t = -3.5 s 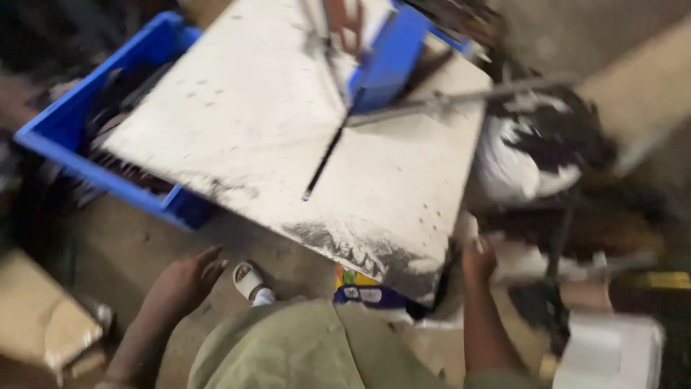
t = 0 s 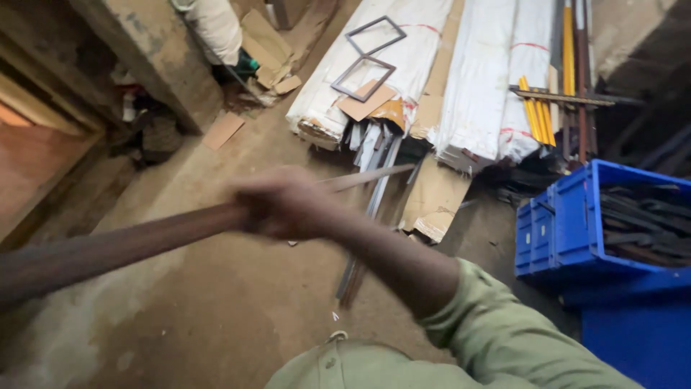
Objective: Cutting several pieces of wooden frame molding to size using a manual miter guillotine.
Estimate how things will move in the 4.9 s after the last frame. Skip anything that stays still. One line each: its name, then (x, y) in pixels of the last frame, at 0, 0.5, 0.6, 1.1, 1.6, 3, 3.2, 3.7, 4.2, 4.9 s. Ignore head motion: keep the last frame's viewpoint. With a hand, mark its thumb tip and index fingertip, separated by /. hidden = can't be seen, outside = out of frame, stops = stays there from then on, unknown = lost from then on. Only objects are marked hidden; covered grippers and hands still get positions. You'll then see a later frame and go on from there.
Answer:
long brown molding strip: (243, 214) (360, 194) (365, 202) (402, 262) (494, 257) (676, 326) (667, 310) outside (680, 286) (675, 320)
right hand: (234, 224)/(240, 213) outside unknown

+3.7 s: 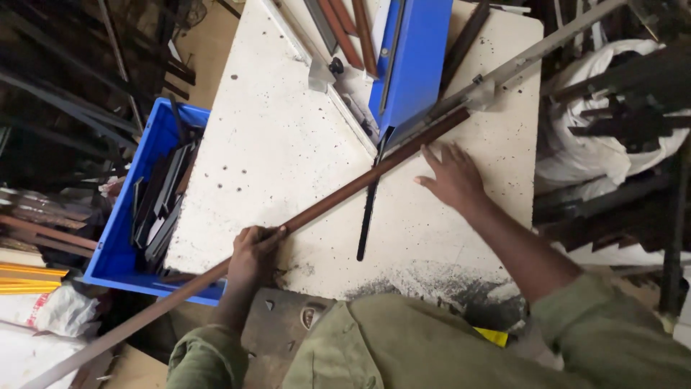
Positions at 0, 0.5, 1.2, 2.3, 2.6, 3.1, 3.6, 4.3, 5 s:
long brown molding strip: (259, 243) (225, 266) (267, 245) (246, 231) (218, 262) (273, 256) (273, 238) (250, 230) (263, 261)
short brown molding piece: hidden (431, 183) (441, 276) stops
short brown molding piece: hidden hidden hidden hidden (428, 190) (424, 253) stops
left hand: (276, 243)/(285, 226) (278, 244)/(287, 228) (264, 264)/(271, 239) (273, 230)/(279, 218) (269, 241)/(278, 227) (343, 226)/(357, 209) (274, 246)/(283, 230) (285, 218)/(294, 206) (340, 227)/(351, 216)
right hand: (416, 179)/(425, 145) (415, 185)/(423, 173) (425, 161)/(432, 136) (417, 142)/(435, 121) (417, 193)/(423, 174) (395, 198)/(395, 172) (403, 161)/(420, 133) (413, 150)/(432, 131) (394, 214)/(394, 187)

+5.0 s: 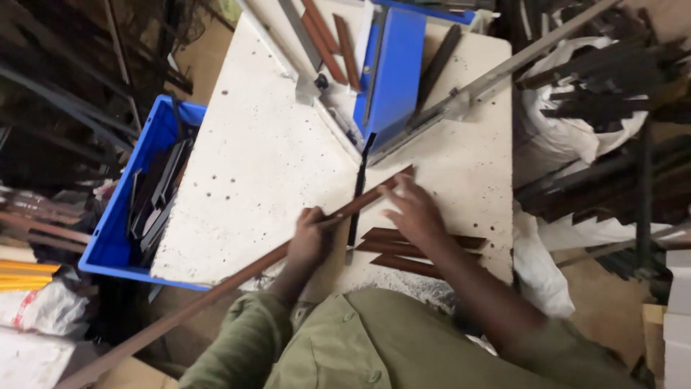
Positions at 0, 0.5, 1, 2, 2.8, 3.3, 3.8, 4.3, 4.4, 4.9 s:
long brown molding strip: (259, 265) (269, 245) (250, 235) (249, 263) (269, 229) (252, 224) (210, 259) (265, 257) (272, 243) (272, 228)
short brown molding piece: hidden hidden hidden hidden hidden hidden (405, 167) (418, 219) stops
left hand: (333, 228)/(343, 216) (259, 264)/(265, 244) (272, 228)/(277, 215) (322, 226)/(328, 218) (281, 230)/(282, 220) (283, 214)/(288, 204) (282, 223)/(286, 213) (330, 226)/(341, 214) (301, 234)/(305, 221) (271, 238)/(276, 225)
right hand: (384, 212)/(382, 187) (396, 162)/(410, 140) (407, 145)/(421, 122) (386, 206)/(388, 183) (396, 154)/(413, 125) (397, 139)/(415, 115) (387, 179)/(405, 155) (378, 198)/(376, 176) (394, 176)/(395, 152) (401, 149)/(417, 124)

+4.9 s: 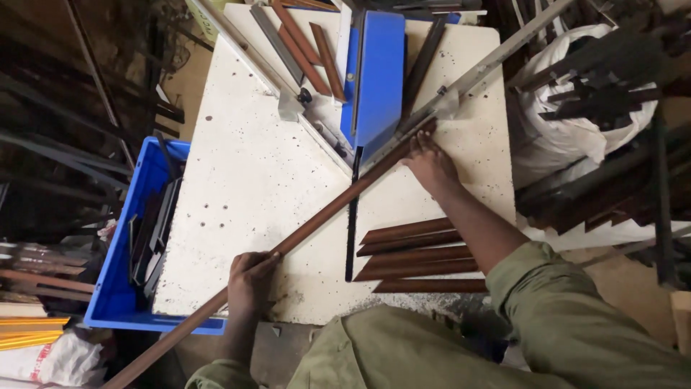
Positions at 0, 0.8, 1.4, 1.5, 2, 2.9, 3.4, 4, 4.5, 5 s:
long brown molding strip: (275, 254) (206, 305) (278, 289) (285, 272) (281, 252) (210, 299) (265, 283) (274, 256) (251, 256) (209, 300)
short brown molding piece: hidden (400, 175) (430, 228) stops
left hand: (274, 265)/(278, 252) (275, 259)/(279, 250) (335, 247)/(343, 235) (325, 251)/(333, 235) (270, 270)/(277, 255) (271, 263)/(276, 250) (337, 233)/(342, 223) (271, 266)/(276, 253) (275, 247)/(281, 234) (276, 260)/(283, 247)
right hand: (401, 161)/(416, 134) (395, 165)/(402, 154) (380, 218)/(375, 197) (385, 195)/(381, 171) (404, 161)/(419, 135) (410, 185)/(408, 166) (381, 198)/(385, 176) (413, 154)/(428, 141) (414, 141)/(432, 140) (449, 184)/(416, 168)

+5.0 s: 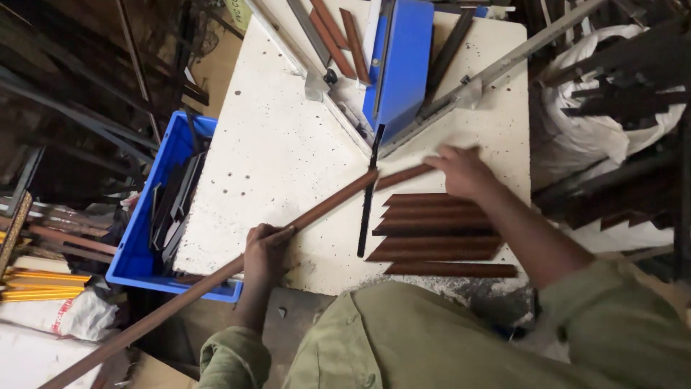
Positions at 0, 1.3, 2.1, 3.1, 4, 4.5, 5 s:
long brown molding strip: (221, 274) (310, 205) (271, 252) (352, 187) (306, 213) (378, 189) (405, 153)
short brown molding piece: (426, 168) (436, 191) stops
short brown molding piece: hidden hidden (423, 197) (450, 215) stops
short brown molding piece: hidden hidden hidden hidden (411, 147) (440, 204) (440, 204)
left hand: (286, 240)/(293, 228) (287, 230)/(291, 217) (294, 245)/(294, 234) (286, 242)/(291, 230) (282, 236)/(287, 226) (340, 218)/(344, 209) (286, 251)/(283, 237)
right hand: (457, 175)/(425, 158) (430, 133)/(435, 125) (465, 186)/(446, 180) (428, 144)/(428, 125) (429, 138)/(424, 138) (431, 185)/(422, 182) (410, 161)/(423, 137)

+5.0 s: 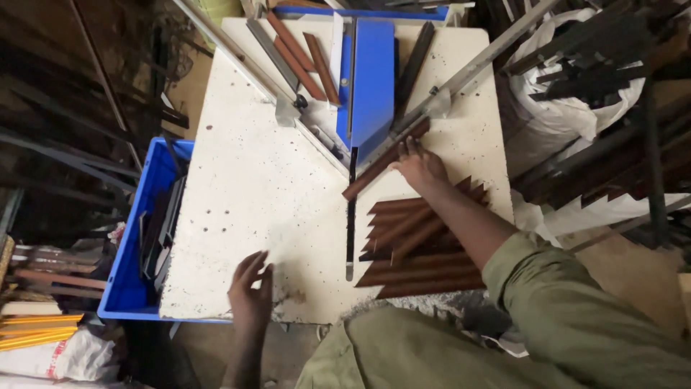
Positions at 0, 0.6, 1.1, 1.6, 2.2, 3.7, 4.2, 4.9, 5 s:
long brown molding strip: (387, 159) (381, 145) (393, 160) (319, 187) (331, 154) (254, 233) (264, 199) stops
short brown molding piece: (421, 215) (421, 215) (421, 215) (421, 215) (421, 215) (428, 212) (354, 167) (349, 151) (348, 147)
left hand: (270, 267)/(267, 253) (248, 235)/(246, 227) (250, 250)/(248, 237) (338, 209)/(320, 184) (344, 171)/(335, 143) (300, 226)/(305, 209) (364, 181)/(346, 158) (356, 163)/(339, 131) (355, 158)/(337, 124)
right hand: (392, 167)/(403, 141) (392, 150)/(408, 125) (425, 166)/(413, 146) (387, 196)/(386, 177) (496, 229)/(494, 218) (481, 193)/(478, 184) (418, 185)/(416, 175) (513, 206)/(512, 197) (519, 205)/(518, 195)

